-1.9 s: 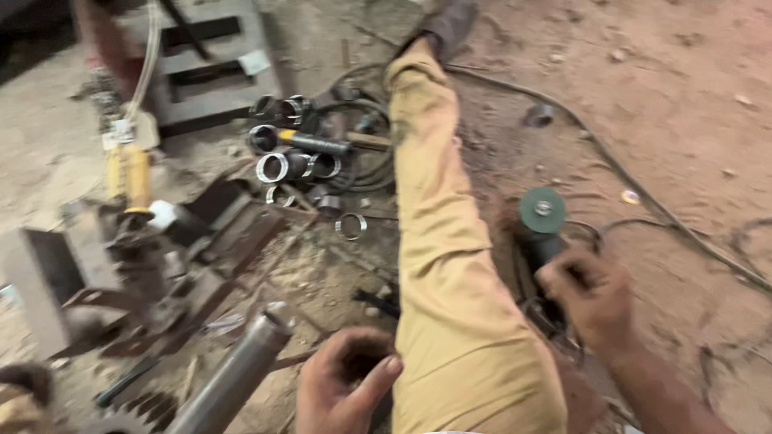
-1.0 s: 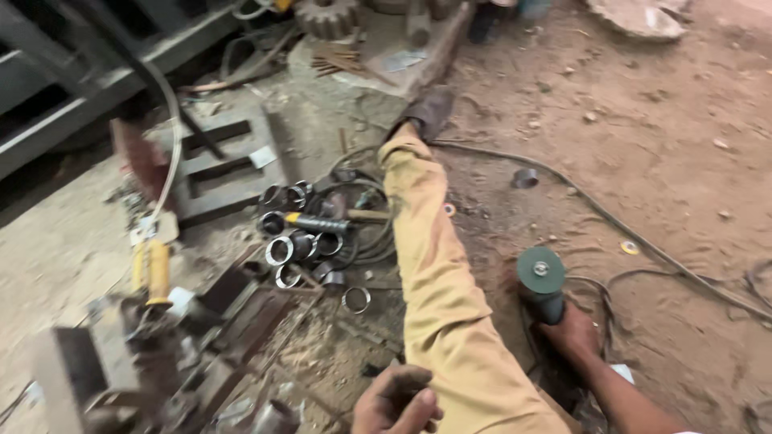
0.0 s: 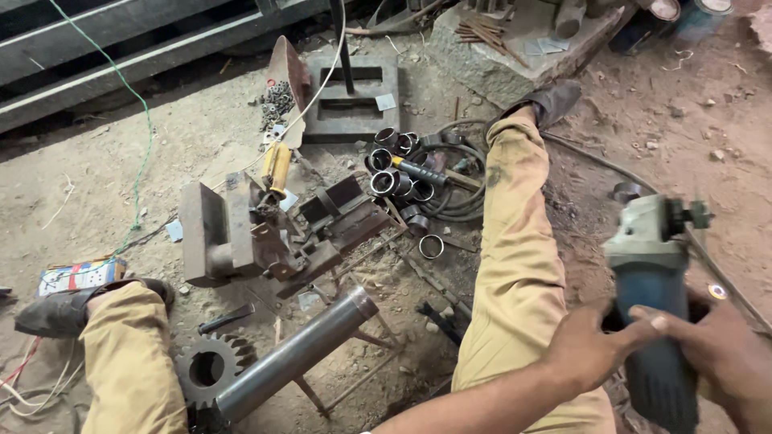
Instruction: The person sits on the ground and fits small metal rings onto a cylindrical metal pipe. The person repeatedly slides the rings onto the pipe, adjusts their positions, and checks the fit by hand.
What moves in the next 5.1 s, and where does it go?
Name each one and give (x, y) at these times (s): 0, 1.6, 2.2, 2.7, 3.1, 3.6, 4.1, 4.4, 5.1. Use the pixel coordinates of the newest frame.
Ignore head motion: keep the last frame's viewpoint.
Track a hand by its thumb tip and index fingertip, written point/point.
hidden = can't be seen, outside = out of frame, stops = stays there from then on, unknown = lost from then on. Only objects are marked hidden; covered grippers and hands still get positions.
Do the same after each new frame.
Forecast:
angle grinder with green disc: (651, 301) hidden (667, 370) (669, 359) (674, 363) (671, 359) (663, 345) stops
left hand: (662, 325)/(638, 323) (658, 347)/(641, 340) (690, 403)/(682, 396) (694, 390)/(687, 375) (697, 391)/(694, 375) (694, 392)/(693, 369) (691, 383)/(678, 365) (692, 384)/(677, 367) (688, 379)/(670, 369)
right hand: (646, 316)/(643, 301) (613, 196)/(582, 202) (714, 369)/(653, 350) (721, 365)/(657, 344) (726, 362)/(666, 343) (711, 369)/(657, 353) (756, 412)/(747, 397) outside outside

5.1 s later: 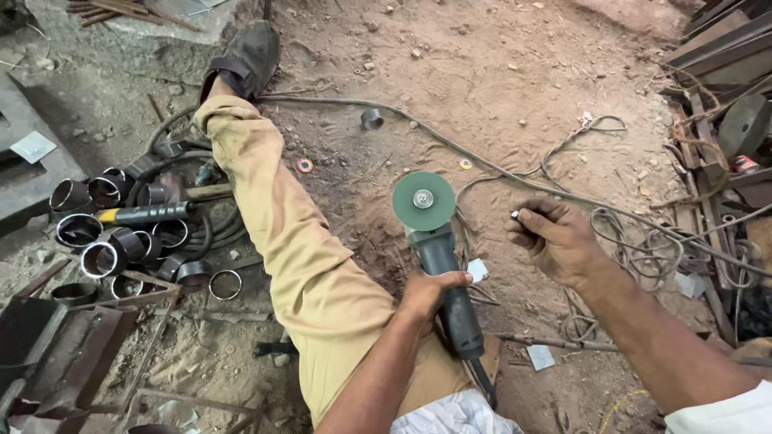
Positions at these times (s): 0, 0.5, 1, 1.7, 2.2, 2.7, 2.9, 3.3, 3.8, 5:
angle grinder with green disc: (439, 259) (438, 259) (436, 260) (432, 261) (433, 261) (432, 260) (429, 256) (435, 249) (451, 240) (380, 220)
cylindrical steel pipe: (154, 429) (154, 429) (154, 429) (154, 429) (154, 429) (154, 429) (154, 429) (154, 429) (154, 429) outside
small white chalk piece: (515, 215) (484, 218) (455, 202) (454, 202) (457, 204) (484, 192) (493, 190) hidden hidden hidden
left hand: (468, 276)/(456, 272) (467, 278)/(455, 272) (468, 279)/(454, 271) (467, 281)/(452, 270) (467, 281)/(448, 264) (466, 278)/(452, 271) (462, 276)/(448, 269) (460, 255)/(447, 252) (470, 263)/(423, 244) (201, 394)/(126, 386)
right hand: (527, 215)/(522, 207) (492, 219)/(490, 213) (461, 202)/(458, 198) (462, 203)/(459, 196) (465, 206)/(463, 197) (493, 195)/(493, 192) (500, 197)/(498, 196) (476, 275)/(463, 276) (484, 249)/(471, 254) (361, 128)/(354, 132)

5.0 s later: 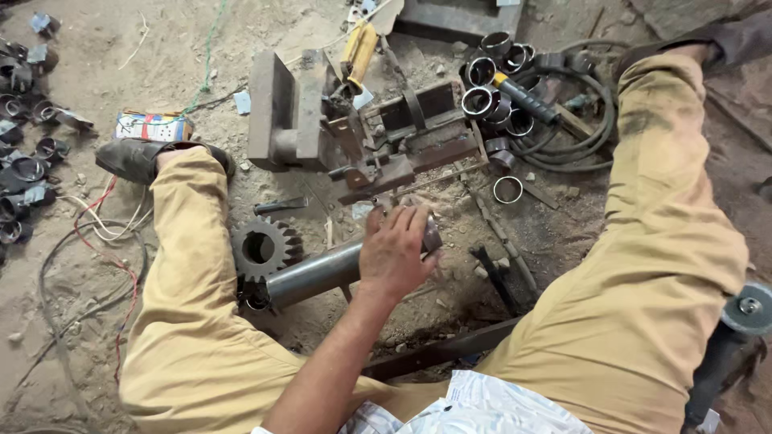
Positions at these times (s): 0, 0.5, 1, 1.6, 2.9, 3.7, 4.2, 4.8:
cylindrical steel pipe: (347, 264) (360, 249) (366, 248) (366, 257) (370, 269) (369, 273) (372, 274) (372, 279)
small white chalk piece: hidden (489, 173) (451, 191) (456, 240) hidden hidden hidden hidden
left hand: (440, 257)/(423, 204) (435, 256)/(424, 202) (439, 259)/(425, 196) (448, 254)/(440, 236) (373, 286)/(378, 243) (419, 280)/(396, 242) (417, 284)/(398, 240) (416, 291)/(399, 244)
right hand: outside/(762, 225) (489, 171)/(483, 174) (458, 191)/(452, 188) (471, 241)/(466, 231) (459, 234)/(456, 224) (459, 240)/(456, 229) (454, 233)/(454, 226) (454, 236)/(453, 227)

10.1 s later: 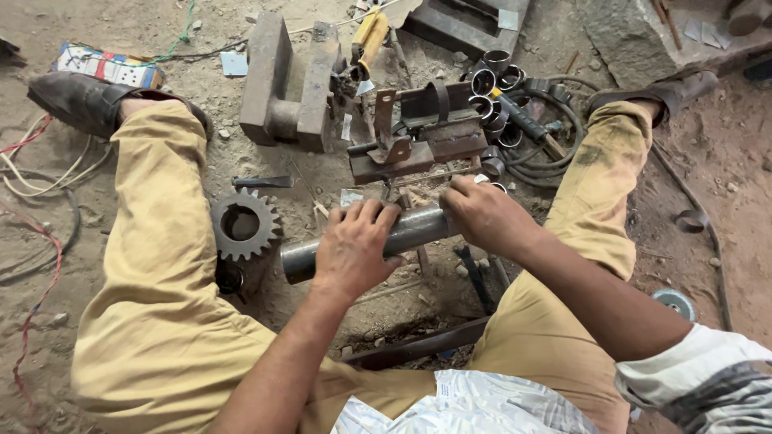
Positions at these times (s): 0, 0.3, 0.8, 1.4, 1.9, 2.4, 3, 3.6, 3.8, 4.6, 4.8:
cylindrical steel pipe: (369, 241) (371, 239) (369, 237) (369, 236) (375, 235) (359, 218) (347, 215) (362, 216) (357, 217) (363, 225) (364, 224)
left hand: (395, 262)/(391, 208) (396, 254)/(391, 210) (400, 253)/(387, 211) (403, 251)/(384, 208) (405, 249)/(385, 206) (436, 232)/(422, 176) (425, 227)/(418, 174) (435, 231)/(422, 171) (369, 253)/(359, 179) (331, 263)/(305, 213) (331, 260)/(304, 210)
right hand: (453, 214)/(449, 203) (458, 214)/(452, 201) (449, 206)/(448, 196) (450, 201)/(446, 191) (474, 231)/(473, 227) (467, 184)/(460, 182) (472, 184)/(471, 182) (456, 193)/(449, 187) (438, 223)/(433, 174) (445, 224)/(430, 185) (443, 225)/(430, 183)

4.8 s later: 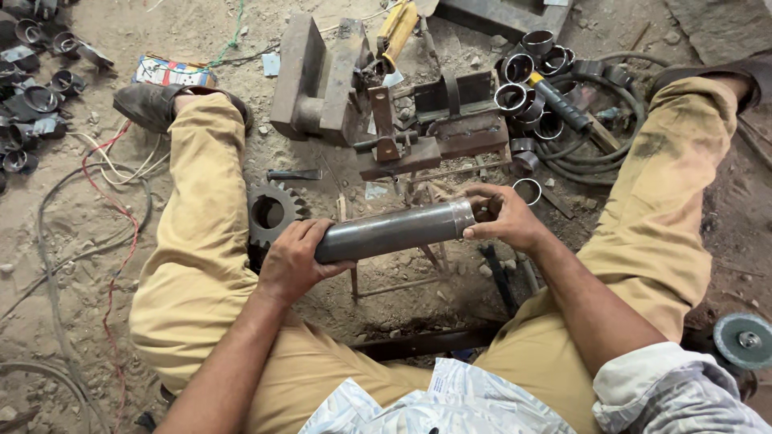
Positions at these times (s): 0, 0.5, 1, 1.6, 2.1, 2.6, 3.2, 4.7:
left hand: (352, 266)/(329, 220) (356, 260)/(338, 224) (356, 260)/(338, 238) (358, 258)/(342, 231) (355, 258)/(337, 236) (420, 252)/(407, 206) (446, 238)/(431, 188) (447, 238)/(439, 186)
right hand: (469, 236)/(460, 193) (463, 238)/(454, 201) (457, 243)/(448, 203) (454, 239)/(447, 202) (455, 232)/(450, 200) (473, 215)/(464, 178) (465, 223)/(458, 186) (464, 213)/(458, 189)

